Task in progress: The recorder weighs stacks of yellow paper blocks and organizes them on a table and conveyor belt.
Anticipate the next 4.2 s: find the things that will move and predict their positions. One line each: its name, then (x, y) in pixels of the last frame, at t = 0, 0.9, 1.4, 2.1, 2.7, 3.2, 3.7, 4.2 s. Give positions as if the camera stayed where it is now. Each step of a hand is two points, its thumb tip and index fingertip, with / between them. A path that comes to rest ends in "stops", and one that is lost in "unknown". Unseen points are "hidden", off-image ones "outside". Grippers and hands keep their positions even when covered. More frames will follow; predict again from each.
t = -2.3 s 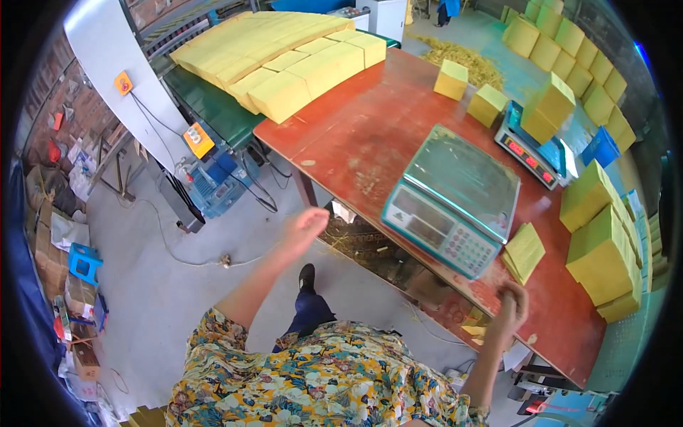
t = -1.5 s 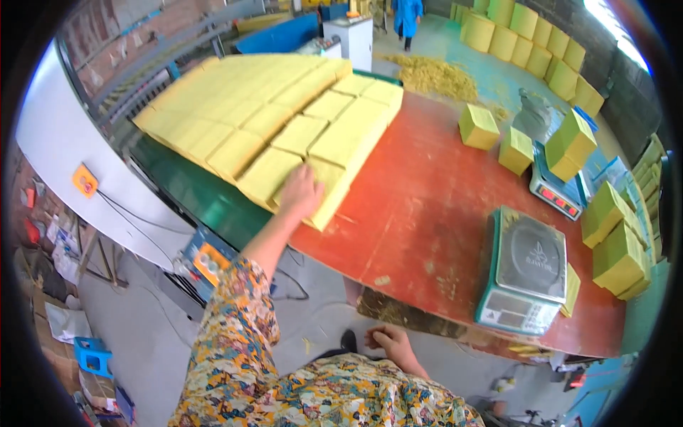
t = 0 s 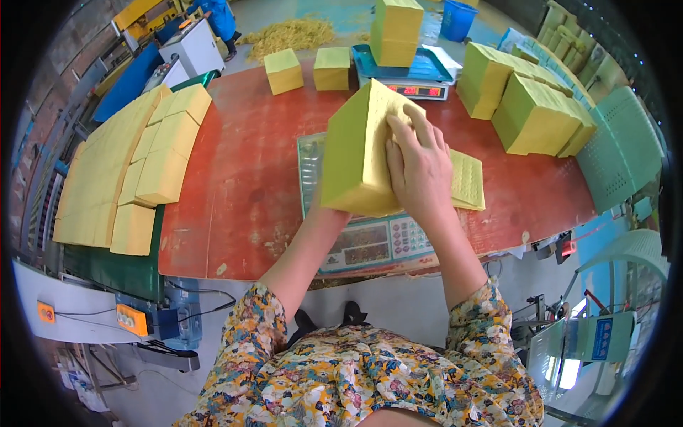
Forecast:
yellow paper block: (365, 147) (329, 169) (351, 180) stops
yellow paper block: (161, 177) (168, 175) (215, 218) (220, 273) (220, 285) (227, 260) (335, 109) (340, 113)
left hand: (338, 152)/(353, 145) (174, 167)/(150, 164) (220, 243)/(216, 201) (201, 290)/(218, 279) (223, 297)/(226, 284) (178, 260)/(201, 238) (311, 68)/(322, 83) (318, 77)/(323, 86)
right hand: (394, 144)/(396, 122) (310, 152)/(306, 123) (193, 192)/(191, 173) (230, 262)/(242, 250) (231, 282)/(242, 261) (280, 255)/(279, 252) (379, 111)/(369, 118) (380, 117)/(369, 126)

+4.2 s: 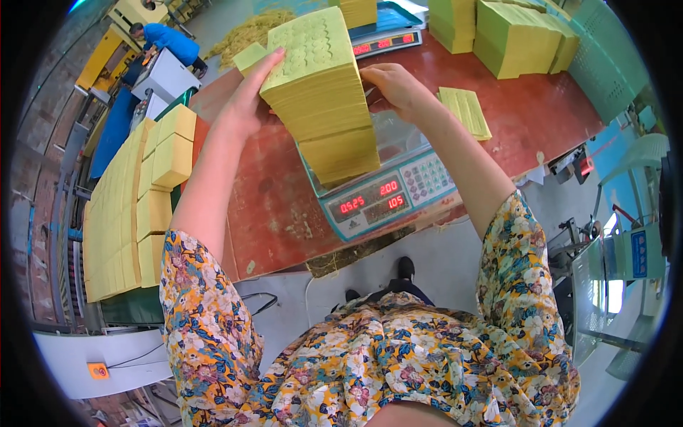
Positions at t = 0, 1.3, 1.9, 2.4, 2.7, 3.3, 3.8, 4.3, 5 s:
yellow paper block: (315, 77) (316, 70) (329, 70) stops
left hand: (283, 52)/(293, 60) (282, 108)/(295, 101) (239, 191)/(228, 186) (255, 229)/(239, 216) (257, 229)/(242, 215) (257, 228)/(249, 219) (239, 221)/(241, 216) (458, 149)/(458, 142) (462, 140)/(463, 135)
right hand: (358, 72)/(350, 84) (364, 52)/(346, 57) (459, 153)/(439, 153) (301, 266)/(294, 266) (303, 258)/(298, 258) (299, 256)/(293, 257) (316, 267)/(309, 268) (471, 195)/(456, 210) (504, 190)/(489, 192)

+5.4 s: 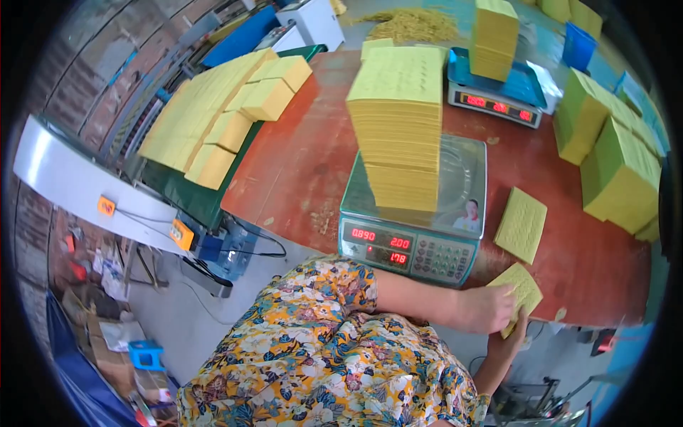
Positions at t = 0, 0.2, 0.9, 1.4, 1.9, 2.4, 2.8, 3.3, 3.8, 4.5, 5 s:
yellow paper block: (403, 186) (403, 186) (403, 186) (403, 186) (403, 186) (403, 186) (403, 186) (403, 186) (396, 218) (404, 250) (335, 188)
yellow paper block: (398, 109) (398, 109) (398, 109) (398, 109) (398, 109) (398, 109) (398, 109) (403, 104) (409, 147) (359, 177) (276, 184)
thin bunch of yellow paper sheets: (516, 296) (540, 279) (417, 52) (424, 74) (420, 76) (406, 73) (396, 70) (384, 68) (400, 125) (342, 163) (260, 187)
left hand: (496, 321)/(501, 312) (506, 281)/(508, 262) (373, 41)/(366, 54) (380, 67)/(373, 78) (373, 69)/(364, 87) (295, 188)/(298, 203) (303, 177)/(308, 192) (373, 55)/(375, 75) (398, 115)/(406, 131) (321, 152)/(348, 166) (258, 187)/(266, 178)
right hand: (526, 309)/(521, 295) (532, 310)/(542, 294) (443, 50)/(451, 32) (450, 73)/(455, 54) (458, 79)/(464, 65) (500, 195)/(494, 183) (507, 207)/(499, 195) (451, 97)/(437, 103) (465, 240)/(457, 226) (397, 250)/(398, 244) (310, 183)/(328, 184)

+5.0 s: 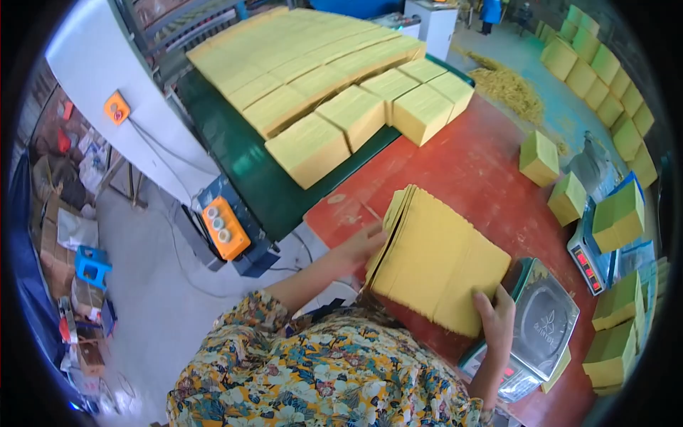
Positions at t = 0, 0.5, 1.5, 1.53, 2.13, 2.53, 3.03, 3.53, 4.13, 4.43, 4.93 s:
yellow paper block: (470, 286) (449, 258) (481, 248) (482, 249) (493, 257) (507, 260) (508, 272) (519, 264) (511, 262) (509, 267) (489, 258)
yellow paper block: (414, 248) (400, 219) (434, 218) (436, 220) (450, 227) (461, 229) (466, 237) (461, 230) (443, 224) (452, 230) (444, 229)
thin bunch of yellow paper sheets: (387, 235) (374, 204) hidden hidden hidden hidden hidden hidden hidden hidden hidden
left hand: (388, 236)/(392, 221) (363, 193)/(374, 198) (403, 203)/(410, 191) (410, 209)/(415, 192) (443, 226)/(439, 184) (456, 237)/(451, 189) (426, 197)/(434, 192) (418, 213)/(431, 201) (422, 193)/(427, 188) (423, 200)/(425, 200) (419, 207)/(429, 204)
right hand: (477, 290)/(479, 289) (486, 271)/(484, 272) (494, 273)/(515, 250) (497, 272)/(515, 250) (507, 255)/(528, 236) (467, 244)/(487, 212) (488, 218)/(518, 183) (481, 196)/(510, 158) (450, 221)/(480, 189) (488, 233)/(519, 210) (513, 269)/(518, 263)

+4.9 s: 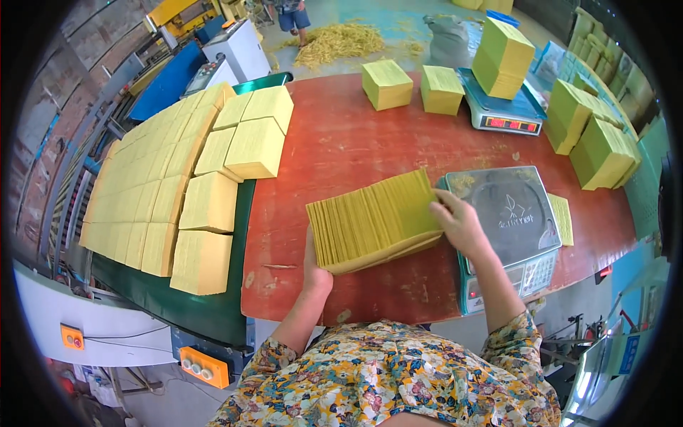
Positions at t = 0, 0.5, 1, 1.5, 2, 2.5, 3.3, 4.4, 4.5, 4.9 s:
yellow paper block: (408, 211) (376, 226) (375, 222) (378, 224) (377, 219) (493, 267) (578, 258) (572, 194) (574, 193) (569, 182)
yellow paper block: (345, 231) (307, 241) (310, 234) (309, 238) (312, 232) (450, 230) (567, 224) (576, 158) (577, 156) (573, 146)
thin bunch of yellow paper sheets: hidden hidden hidden hidden hidden (465, 226) (580, 209) (595, 152) (592, 150) (584, 140)
left hand: (310, 232)/(319, 218) (269, 248)/(280, 233) (282, 252)/(290, 237) (285, 252)/(293, 237) (292, 249)/(299, 236) (397, 199)/(393, 176) (562, 210)/(559, 179) (571, 158)/(555, 139) (573, 155)/(555, 138) (573, 138)/(555, 123)
right hand: (432, 206)/(436, 194) (422, 216)/(405, 211) (408, 220)/(399, 203) (412, 223)/(399, 209) (411, 222)/(399, 207) (485, 245)/(458, 245) (571, 246)/(555, 245) (575, 215)/(569, 206) (573, 211)/(568, 202) (573, 203)/(567, 194)

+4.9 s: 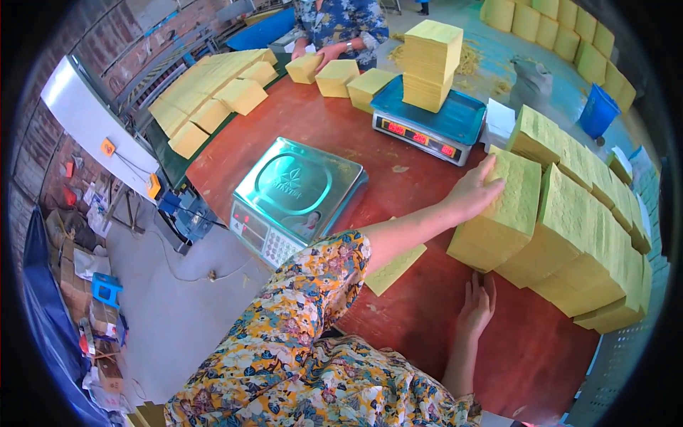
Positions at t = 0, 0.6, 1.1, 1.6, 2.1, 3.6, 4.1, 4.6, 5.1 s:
thin bunch of yellow paper sheets: (510, 190) (214, 179) hidden hidden hidden hidden hidden hidden hidden
yellow paper block: (188, 140) (188, 140) (188, 140) (188, 140) (188, 140) (198, 146) stops
left hand: (502, 184)/(489, 158) (145, 256)/(116, 210) (108, 244)/(89, 223) (118, 187)/(105, 171) (128, 161)/(118, 147) (192, 138)/(190, 143) (191, 140)/(196, 142) (196, 153)/(192, 137) (188, 136)/(191, 134)
right hand: (484, 288)/(491, 275) (284, 287)/(276, 281) (186, 251)/(189, 241) (196, 160)/(206, 146) (201, 163)/(210, 152) (215, 163)/(216, 159) (193, 214)/(196, 213) (196, 211)/(199, 210) (198, 185)/(200, 186)

